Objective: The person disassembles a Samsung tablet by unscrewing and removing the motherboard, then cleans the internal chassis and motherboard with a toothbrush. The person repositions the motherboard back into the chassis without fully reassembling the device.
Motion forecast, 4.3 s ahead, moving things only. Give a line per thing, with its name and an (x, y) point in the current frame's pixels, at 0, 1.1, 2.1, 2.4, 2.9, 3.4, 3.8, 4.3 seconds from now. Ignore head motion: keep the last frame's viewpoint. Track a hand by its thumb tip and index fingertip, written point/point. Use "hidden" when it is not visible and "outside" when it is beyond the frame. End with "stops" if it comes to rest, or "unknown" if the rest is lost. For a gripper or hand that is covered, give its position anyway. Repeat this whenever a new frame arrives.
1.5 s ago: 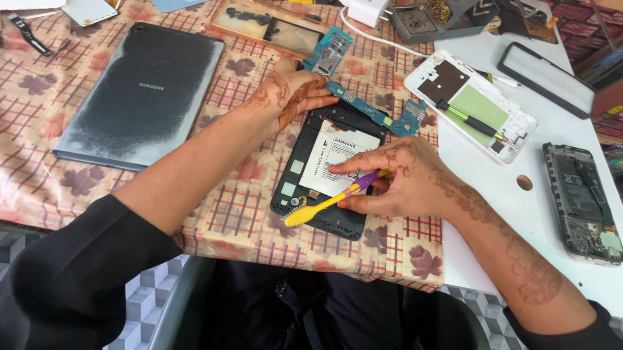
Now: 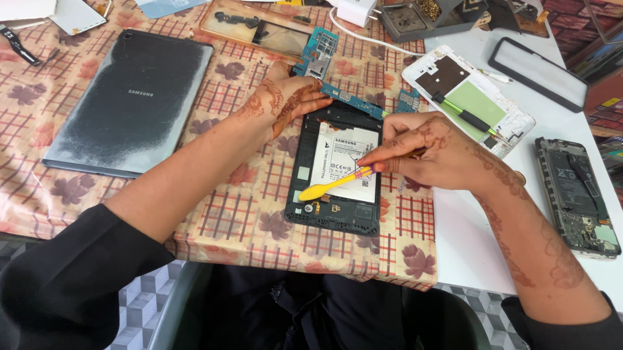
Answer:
yellow and purple toothbrush: (364, 171) (373, 125) (357, 206) (351, 198) (387, 202) (363, 194) (368, 184) (370, 187)
blue tablet motherboard: (352, 101) (351, 86) (350, 98) stops
left hand: (317, 80)/(309, 71) (304, 70)/(303, 61) (313, 78)/(308, 71) stops
right hand: (385, 172)/(360, 160) (377, 133)/(367, 121) (373, 205)/(355, 197) (370, 197)/(353, 189) (399, 200)/(389, 195) (385, 196)/(370, 184) (386, 186)/(372, 176) (391, 189)/(378, 179)

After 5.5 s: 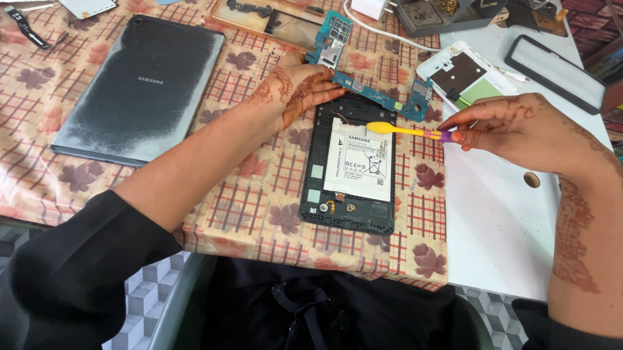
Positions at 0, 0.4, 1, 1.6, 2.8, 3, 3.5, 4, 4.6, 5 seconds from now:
yellow and purple toothbrush: (440, 135) (455, 156) stops
blue tablet motherboard: (367, 91) (365, 91) (364, 62) (362, 62) (361, 63) (360, 64) (361, 67) (354, 81) (301, 109) (300, 124)
left hand: (330, 69)/(324, 60) (328, 69)/(323, 60) (308, 41)/(304, 29) (309, 42)/(307, 32) (310, 41)/(309, 34) (311, 41)/(310, 34) (313, 45)/(313, 36) (319, 37)/(324, 35) (308, 59)/(314, 58) (311, 82)/(316, 78)
right hand: (459, 139)/(448, 126) (467, 161)/(480, 157) (459, 135)/(470, 120) (330, 221)/(322, 193) (363, 202)/(338, 208) (367, 210)/(336, 210) (361, 210)/(341, 209) (366, 187)/(343, 187) (358, 148)/(359, 128) (354, 157)/(345, 126)

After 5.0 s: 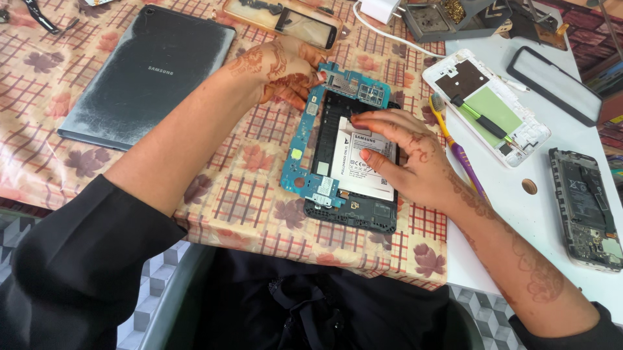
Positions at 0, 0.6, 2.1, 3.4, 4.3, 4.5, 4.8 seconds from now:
blue tablet motherboard: (308, 122) (312, 133) (325, 153) (325, 147) stops
left hand: (321, 81)/(326, 78) (323, 92)/(327, 84) (334, 107)/(327, 92) (334, 101)/(328, 79) (310, 200)/(394, 119) (310, 201)/(395, 122) (310, 202)/(390, 123)
right hand: (363, 158)/(356, 126) (362, 163)/(357, 129) (361, 248)/(368, 218) (362, 238)/(373, 207) (360, 212)/(349, 196) stops

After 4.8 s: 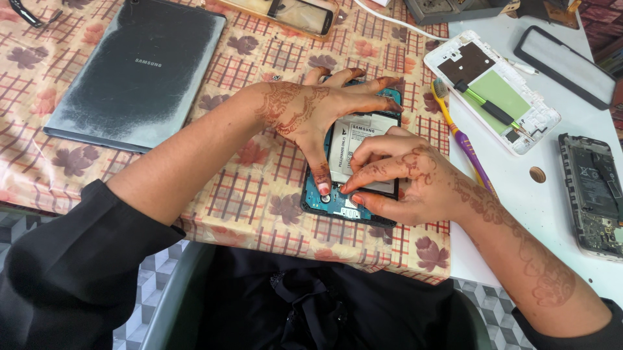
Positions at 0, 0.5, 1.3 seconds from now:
right hand: (360, 204)/(347, 192) (357, 205)/(345, 195) (359, 233)/(349, 181)

